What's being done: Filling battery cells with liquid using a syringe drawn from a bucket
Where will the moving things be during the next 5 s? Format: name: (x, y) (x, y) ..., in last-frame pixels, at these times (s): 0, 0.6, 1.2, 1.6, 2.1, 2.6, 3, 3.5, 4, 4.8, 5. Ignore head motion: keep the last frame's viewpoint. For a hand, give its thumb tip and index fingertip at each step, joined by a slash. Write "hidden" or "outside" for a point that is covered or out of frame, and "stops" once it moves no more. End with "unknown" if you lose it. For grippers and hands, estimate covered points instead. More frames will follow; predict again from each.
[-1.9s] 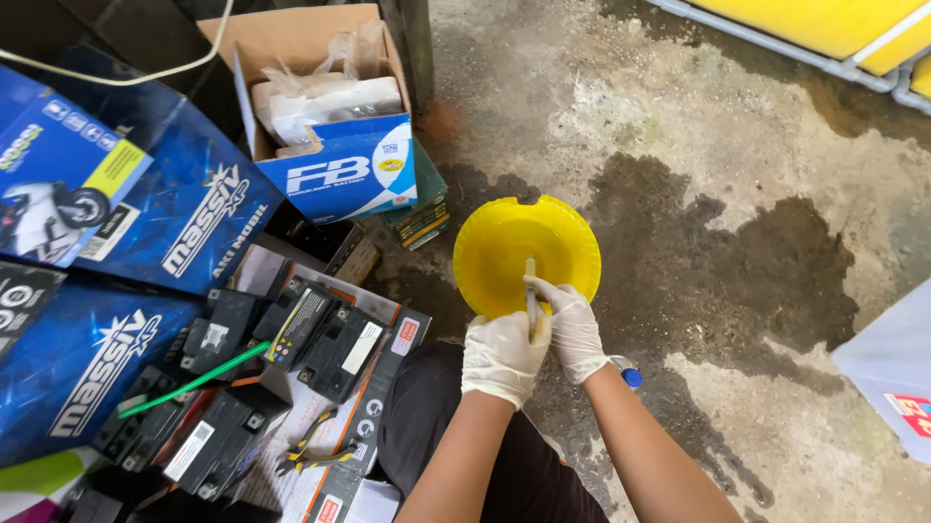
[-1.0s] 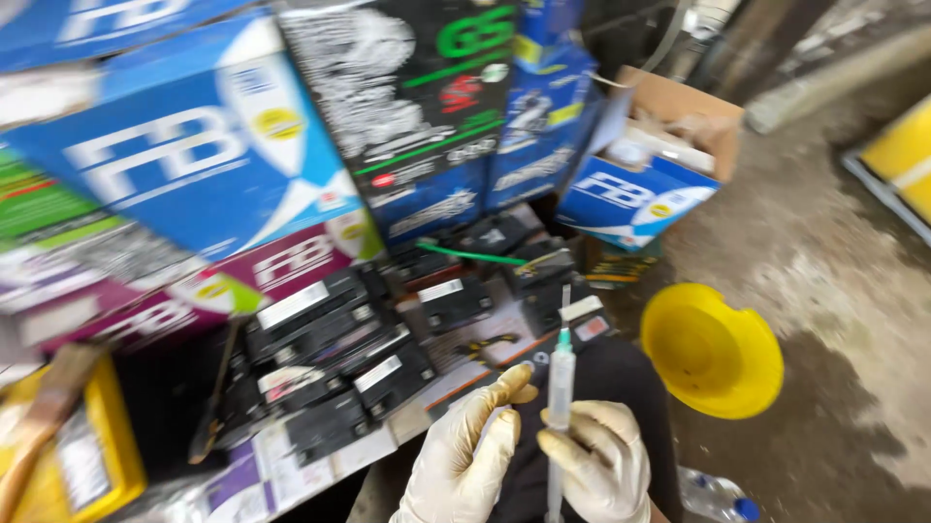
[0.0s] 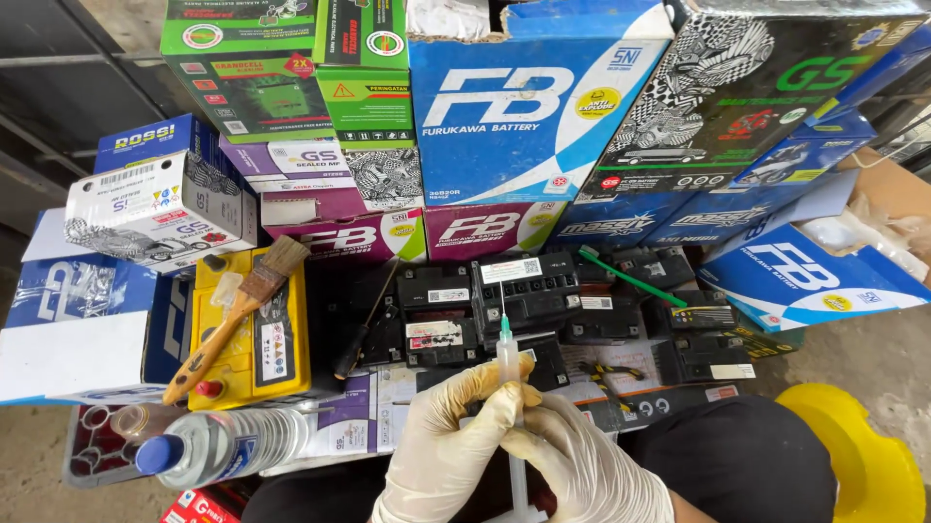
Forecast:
clear plastic syringe with green needle hub: (514, 414) (566, 374) (561, 409) (566, 415) (574, 406) (633, 300) (626, 274) (618, 272) stops
left hand: (516, 389)/(532, 366) (468, 326)/(476, 293) (502, 302)/(483, 254) (505, 297)/(490, 251) (502, 298)/(488, 251) (527, 306)/(498, 257) (522, 298)/(500, 261) stops
right hand: outside/(503, 428) outside/(548, 392) (576, 465)/(558, 436) (570, 435)/(550, 457) (588, 438)/(572, 416) (774, 273)/(594, 290) (727, 211)/(596, 268) (712, 222)/(584, 270) (705, 227)/(583, 269) (704, 236)/(584, 271) (701, 236)/(583, 274)

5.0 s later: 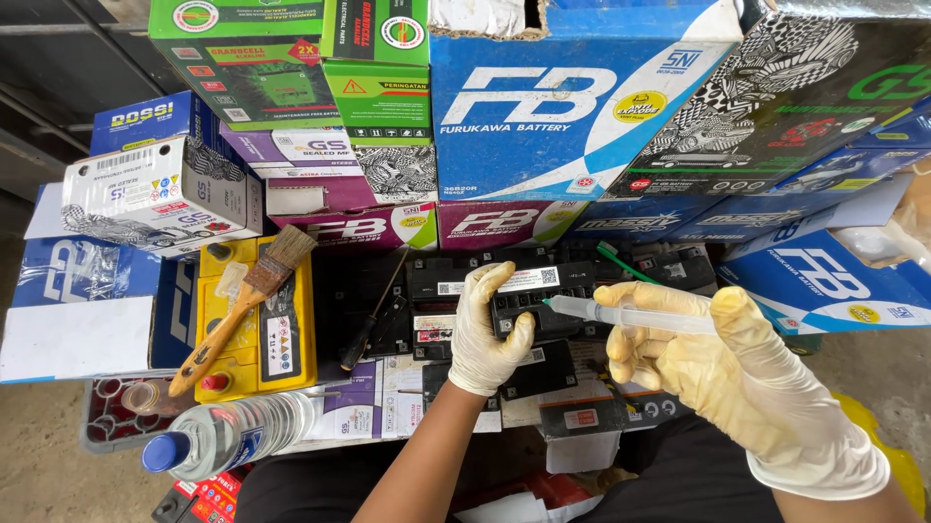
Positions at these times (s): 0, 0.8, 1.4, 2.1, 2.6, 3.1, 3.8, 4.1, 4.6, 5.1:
clear plastic syringe with green needle hub: (633, 317) (631, 317) (626, 316) (623, 315) (622, 315) (620, 313) (611, 286) (615, 253) (629, 227) (624, 222)
right hand: (738, 291)/(598, 304) (726, 295)/(600, 303) (719, 290)/(601, 302) (709, 288)/(600, 301) (703, 290)/(600, 300) (699, 287)/(602, 299) (638, 276)/(602, 247) (630, 239)/(599, 235) (668, 190)/(661, 119) (681, 176)/(638, 125)

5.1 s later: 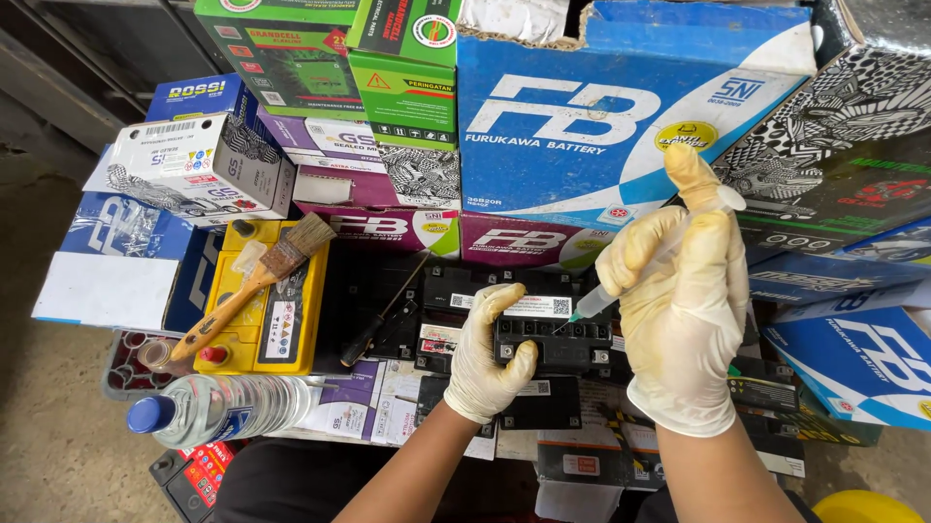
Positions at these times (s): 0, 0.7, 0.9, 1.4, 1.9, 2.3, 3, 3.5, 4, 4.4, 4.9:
clear plastic syringe with green needle hub: (643, 261) (630, 260) (634, 259) (637, 260) (640, 260) (640, 260) (637, 264) (650, 262) (606, 260) (614, 264) (619, 261)
right hand: (715, 219)/(676, 156) (697, 209)/(638, 193) (700, 209)/(639, 190) (708, 204)/(649, 191) (718, 215)/(652, 193) (724, 213)/(657, 209) (723, 221)/(663, 220) (746, 226)/(688, 207) (661, 215)/(607, 226) (675, 215)/(612, 228) (687, 218)/(615, 238)

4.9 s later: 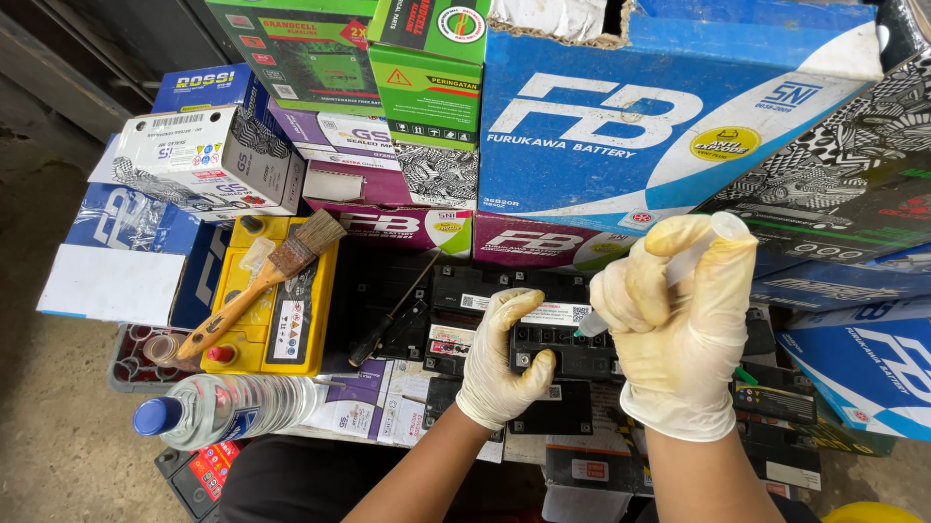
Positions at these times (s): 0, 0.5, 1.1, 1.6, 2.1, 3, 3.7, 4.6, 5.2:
clear plastic syringe with green needle hub: (658, 278) (790, 328) (557, 485) (476, 473) (524, 479) (554, 485) (581, 474) (657, 414) (640, 390)
left hand: (550, 351)/(539, 296) (554, 365)/(516, 291) (510, 483)/(573, 439) (467, 404)/(486, 398) (498, 391)/(523, 376) (524, 359)/(515, 298) (543, 368)/(520, 302) stops
right hand: (736, 234)/(655, 253) (803, 338)/(823, 271) (649, 483)/(589, 463) outside/(458, 479) outside/(483, 511) outside/(511, 502) outside/(546, 477) (795, 432)/(599, 380) (749, 389)/(594, 372)

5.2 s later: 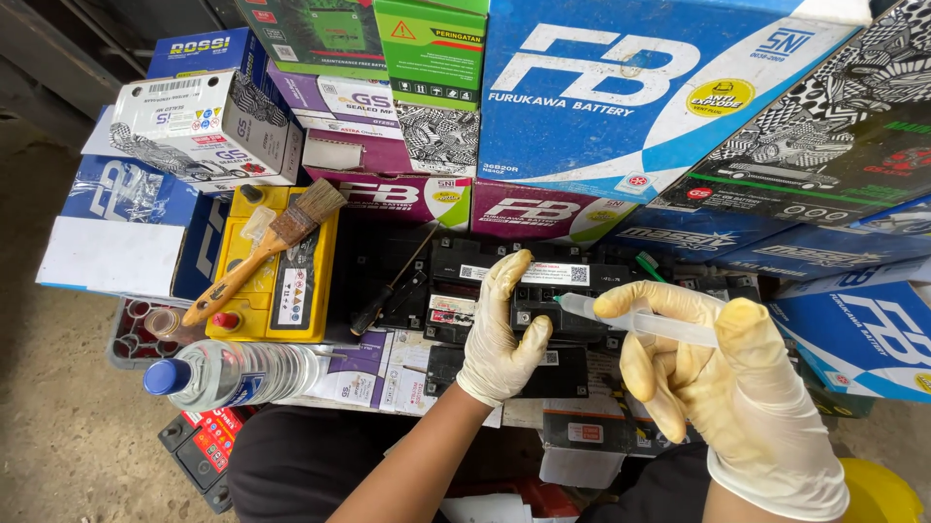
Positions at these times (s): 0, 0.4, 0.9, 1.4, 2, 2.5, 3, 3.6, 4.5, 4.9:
clear plastic syringe with green needle hub: (643, 321) (638, 319) (635, 316) (633, 313) (630, 309) (629, 308) (627, 308) (624, 307) (618, 305) (616, 305)
right hand: (745, 304)/(598, 313) (731, 298)/(598, 312) (729, 293)/(602, 310) (725, 289)/(605, 308) (720, 281)/(608, 308) (711, 279)/(611, 305) (704, 280)/(609, 308) (694, 278)/(612, 307) (677, 280)/(615, 305) (669, 280)/(614, 305)

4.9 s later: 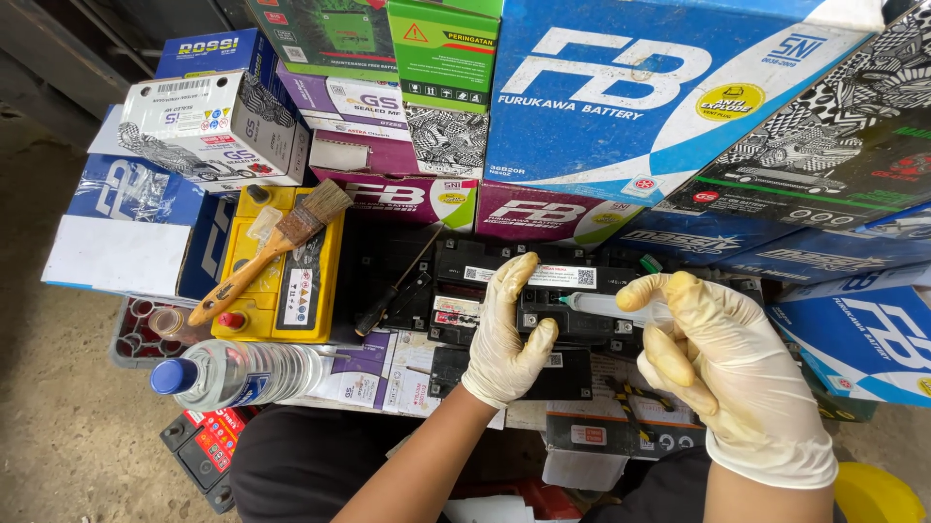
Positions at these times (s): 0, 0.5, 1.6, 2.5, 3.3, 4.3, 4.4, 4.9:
clear plastic syringe with green needle hub: (626, 308) (623, 291) (635, 241) (619, 236) (632, 228) (631, 244) (627, 243) hidden
left hand: (550, 322)/(534, 264) (550, 321)/(534, 262) (552, 316)/(531, 248) (552, 315)/(533, 248) (552, 316)/(535, 248) (555, 315)/(534, 249) (556, 316)/(533, 248) (572, 386)/(537, 315)
right hand: (679, 284)/(624, 308) (652, 281)/(618, 248) (678, 200)/(663, 177) (659, 173)/(616, 171) (679, 198)/(639, 184) (656, 211)/(615, 205) (661, 227)/(621, 206) (785, 412)/(773, 424)

